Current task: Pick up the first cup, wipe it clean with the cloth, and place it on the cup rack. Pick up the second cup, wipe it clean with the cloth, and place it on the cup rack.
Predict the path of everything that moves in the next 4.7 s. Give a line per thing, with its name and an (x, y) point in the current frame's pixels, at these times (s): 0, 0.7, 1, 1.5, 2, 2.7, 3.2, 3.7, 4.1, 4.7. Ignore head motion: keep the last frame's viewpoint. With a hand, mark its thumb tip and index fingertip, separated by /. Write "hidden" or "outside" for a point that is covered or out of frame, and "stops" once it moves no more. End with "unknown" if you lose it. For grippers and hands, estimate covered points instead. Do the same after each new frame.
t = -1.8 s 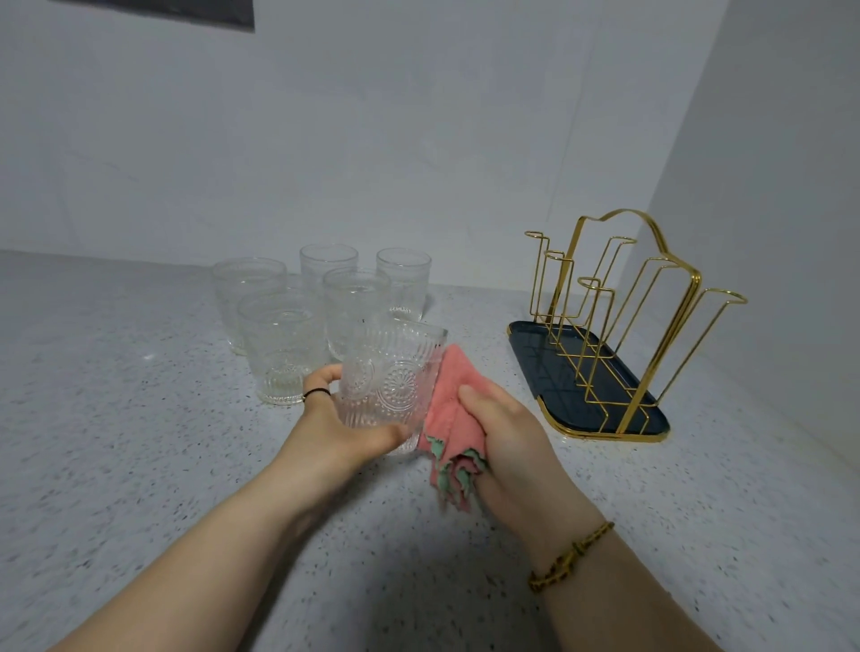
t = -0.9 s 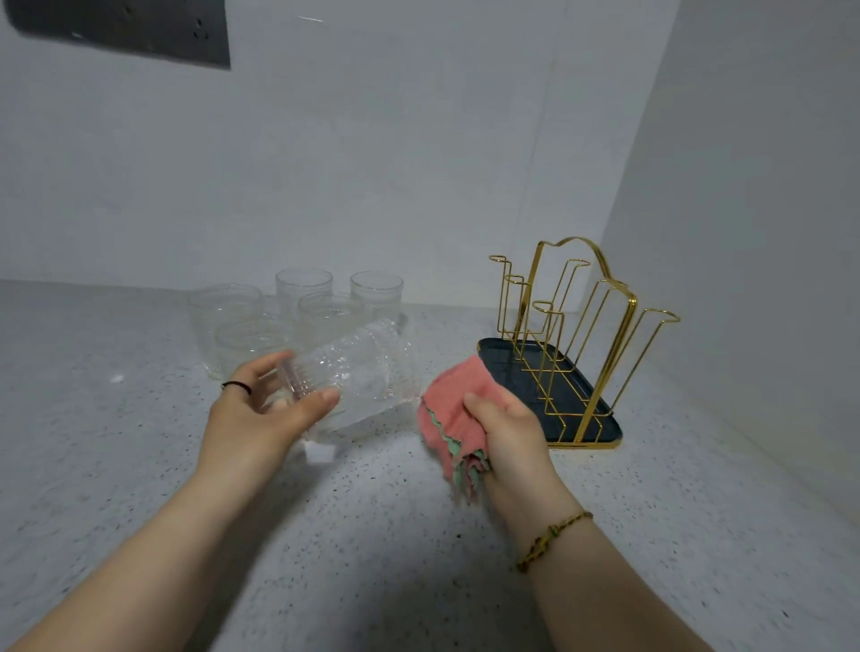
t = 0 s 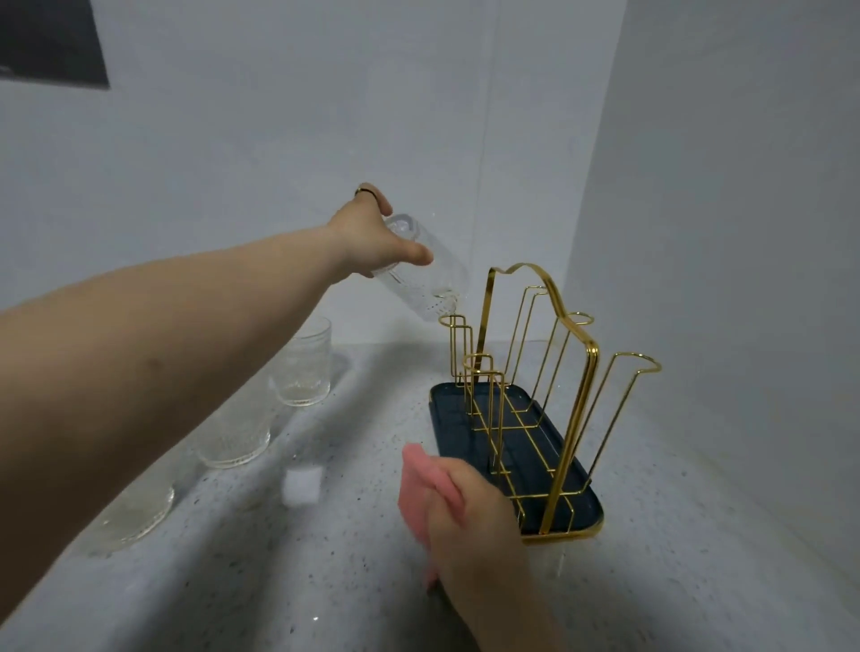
clear embossed glass cup: (419, 266) (434, 331) stops
clear embossed glass cup: (126, 503) (126, 503) (126, 503) (126, 503) (93, 472) (101, 531) (131, 560) (88, 562) (86, 589) (99, 570)
pink and green cloth: (425, 500) (422, 507) (423, 503) (401, 517) (393, 524) (360, 553) (259, 562) (196, 564) (240, 549) (230, 551)
left hand: (433, 251)/(390, 212) (450, 310)/(451, 277) (440, 291)/(432, 267) (79, 374)/(69, 341) (153, 495)/(59, 454) (123, 518)/(138, 502) (138, 572)/(203, 524) (97, 558)/(172, 534) (111, 611)/(180, 571) (69, 554)/(197, 534)
right hand: (435, 458)/(409, 474) (452, 466)/(435, 467) (432, 477)/(423, 486) (412, 488)/(400, 498) (398, 484)/(392, 499) (363, 511)/(349, 514) (240, 518)/(242, 522) (172, 551)/(154, 518) (225, 514)/(206, 499) (201, 541)/(206, 492)

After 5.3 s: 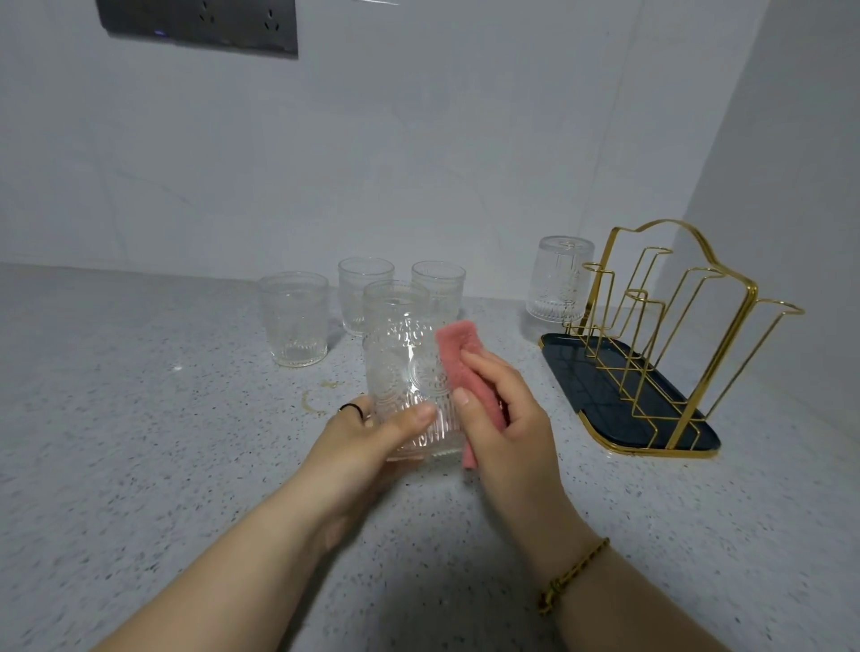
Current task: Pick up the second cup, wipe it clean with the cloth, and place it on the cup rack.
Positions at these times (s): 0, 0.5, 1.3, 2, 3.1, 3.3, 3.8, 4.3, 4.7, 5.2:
clear embossed glass cup: (411, 390) (412, 381) (407, 372) (393, 376) (417, 376) (411, 377) (403, 402) (399, 390) (377, 375) (391, 376)
pink and green cloth: (466, 383) (468, 384) (463, 387) (447, 411) (472, 387) (467, 392) (458, 388) (442, 393) (443, 425) (452, 405)
left hand: (438, 413)/(436, 401) (416, 405)/(433, 403) (418, 403)/(425, 404) (408, 395)/(418, 391) (427, 423)/(448, 411) (432, 416)/(430, 402) (455, 435)/(438, 403) (446, 431)/(433, 405) (398, 387)/(404, 388) (394, 376)/(427, 394)
right hand: (443, 384)/(448, 350) (443, 384)/(458, 341) (443, 395)/(451, 345) (419, 412)/(431, 368) (455, 379)/(460, 324) (441, 397)/(451, 335) (435, 398)/(444, 343) (425, 410)/(429, 354) (415, 411)/(413, 371) (411, 410)/(429, 340)

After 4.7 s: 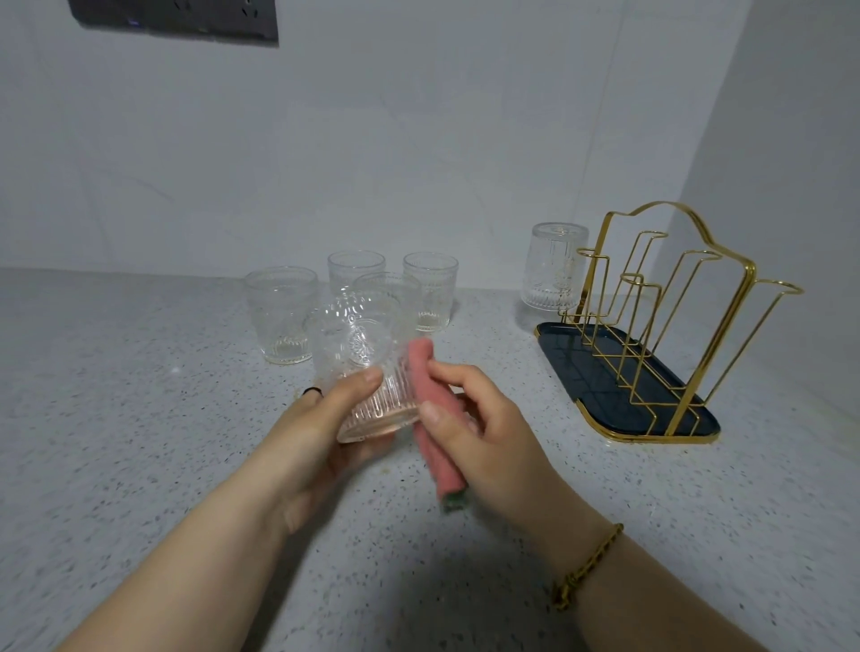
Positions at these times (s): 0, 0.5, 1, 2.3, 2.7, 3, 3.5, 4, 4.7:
clear embossed glass cup: (365, 368) (380, 369) (397, 373) (428, 393) (413, 406) (426, 426) (426, 435) (425, 426) (417, 425)
pink and green cloth: (435, 418) (445, 398) (442, 370) (513, 344) (436, 408) (432, 431) (423, 442) (423, 436) (417, 445)
left hand: (388, 380)/(396, 382) (384, 369)/(419, 387) (428, 396)/(424, 398) (403, 410)/(411, 372) (399, 383)/(413, 384) (390, 391)/(421, 415) (399, 391)/(418, 416) (421, 395)/(424, 409) (394, 392)/(417, 411)
right hand: (406, 404)/(403, 363) (402, 404)/(419, 331) (430, 396)/(425, 323) (503, 344)/(516, 315) (426, 395)/(438, 412) (413, 451)/(417, 436) (402, 487)/(377, 437) (397, 486)/(370, 419) (399, 487)/(381, 426)

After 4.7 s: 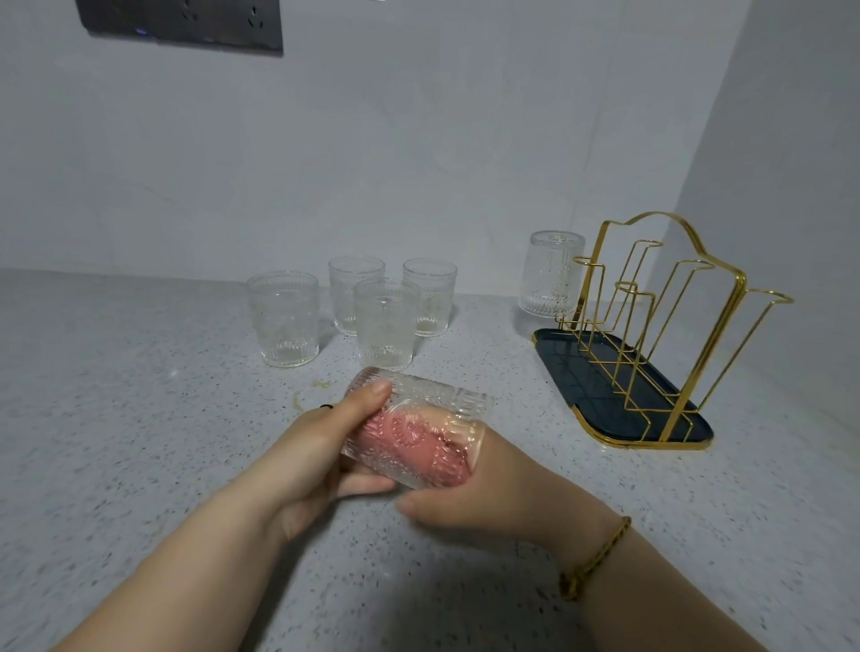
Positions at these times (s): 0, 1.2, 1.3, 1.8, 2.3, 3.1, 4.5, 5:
clear embossed glass cup: (415, 429) (426, 413) (425, 418) (420, 433) (427, 433) (371, 353) (423, 416) (425, 412)
pink and green cloth: (415, 448) (421, 433) (421, 435) (413, 448) (429, 434) (468, 423) (483, 428) (481, 434)
left hand: (393, 396)/(415, 415) (419, 386)/(428, 415) (402, 397)/(426, 424) (401, 397)/(428, 423) (412, 397)/(418, 408) (351, 351)/(366, 340) (404, 391)/(431, 390) (412, 379)/(412, 368)
right hand: (397, 489)/(380, 429) (394, 476)/(383, 424) (400, 477)/(388, 432) (395, 488)/(387, 449) (401, 477)/(384, 431) (469, 380)/(464, 382) (450, 382)/(445, 397) (453, 387)/(443, 407)

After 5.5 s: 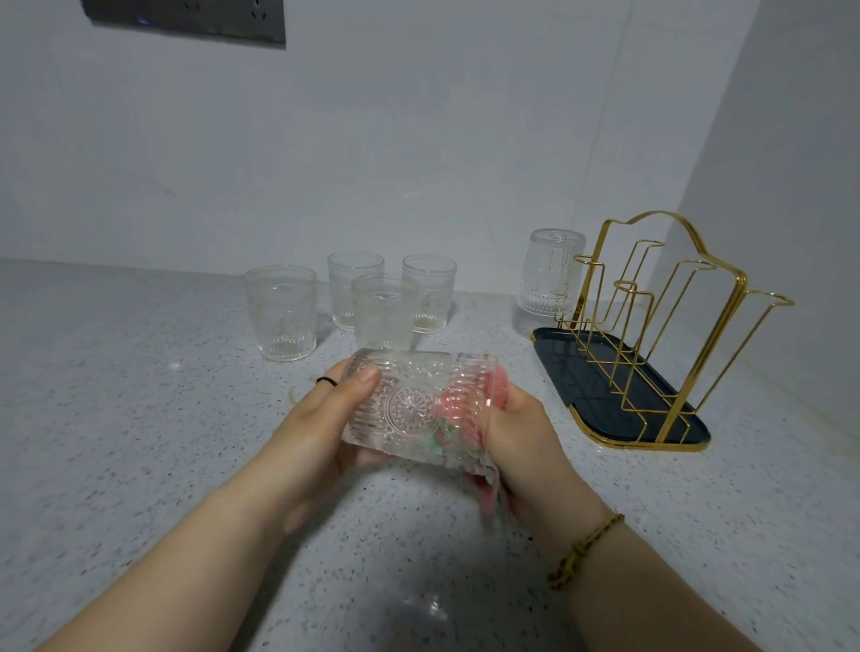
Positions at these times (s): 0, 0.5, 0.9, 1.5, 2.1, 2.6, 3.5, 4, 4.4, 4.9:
clear embossed glass cup: (419, 407) (417, 410) (409, 420) (412, 410) (395, 392) (397, 371) (356, 352) (364, 358) (375, 364) (382, 369)
pink and green cloth: (474, 423) (477, 414) (470, 416) (472, 425) (479, 419) (461, 422) (404, 466) (404, 469) (429, 453) (456, 425)
left hand: (398, 358)/(411, 362) (396, 366)/(414, 368) (376, 363)/(410, 383) (373, 371)/(408, 374) (351, 365)/(382, 356) (392, 378)/(397, 351) (406, 373)/(342, 330) (404, 382)/(350, 339) (408, 399)/(365, 350) (399, 382)/(377, 354)
right hand: (445, 382)/(436, 395) (454, 370)/(444, 383) (447, 376)/(445, 390) (447, 378)/(438, 392) (464, 387)/(454, 396) (464, 373)/(440, 379) (416, 401)/(373, 409) (421, 398)/(379, 415) (436, 401)/(400, 401) (469, 384)/(449, 379)

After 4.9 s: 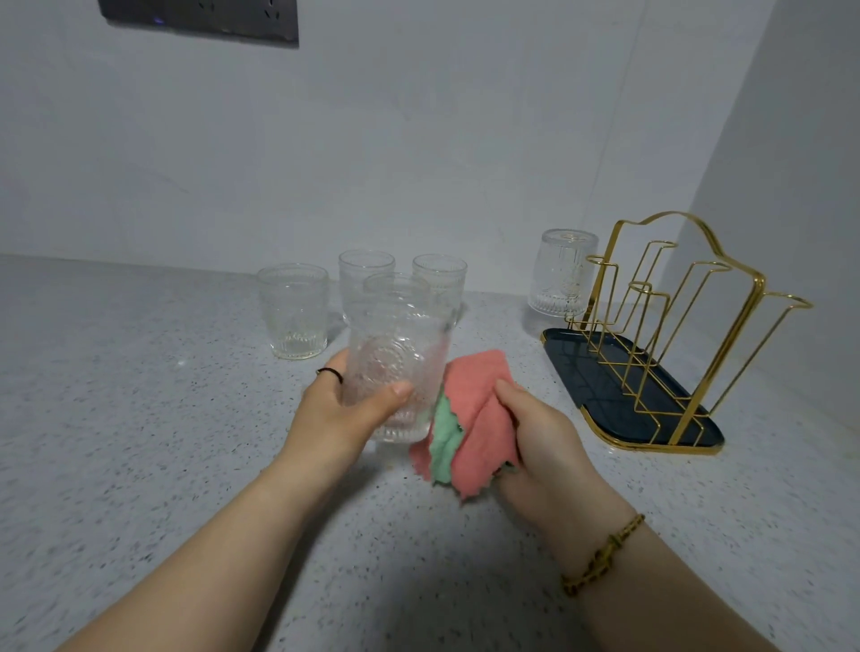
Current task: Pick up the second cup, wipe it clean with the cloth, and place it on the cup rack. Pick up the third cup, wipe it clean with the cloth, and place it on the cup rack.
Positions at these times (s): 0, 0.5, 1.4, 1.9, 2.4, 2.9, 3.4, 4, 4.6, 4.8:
clear embossed glass cup: (396, 367) (420, 386) (556, 243) (589, 265) (581, 301) stops
clear embossed glass cup: (395, 292) (395, 292) (395, 292) (395, 292) (395, 292) (395, 292) (395, 292) (393, 320) (369, 318) (364, 352)
pink and green cloth: (469, 423) (461, 446) (575, 420) (563, 423) (560, 430) (574, 431) (554, 425) (543, 424) (570, 430) (534, 428)
left hand: (413, 381)/(392, 352) (436, 432)/(397, 360) (565, 247)/(524, 210) (623, 246)/(597, 198) (607, 284)/(598, 241) (588, 232)/(573, 220) (376, 322)/(351, 303) (422, 343)/(361, 310) (391, 313)/(369, 324) (375, 360)/(382, 369)
right hand: (482, 383)/(463, 378) (461, 402)/(445, 388) (570, 385)/(569, 381) (566, 393)/(557, 394) (556, 397)/(558, 395) (554, 399)/(565, 394) (537, 394)/(552, 401) (533, 385)/(542, 399) (558, 385)/(556, 387) (521, 376)/(518, 380)

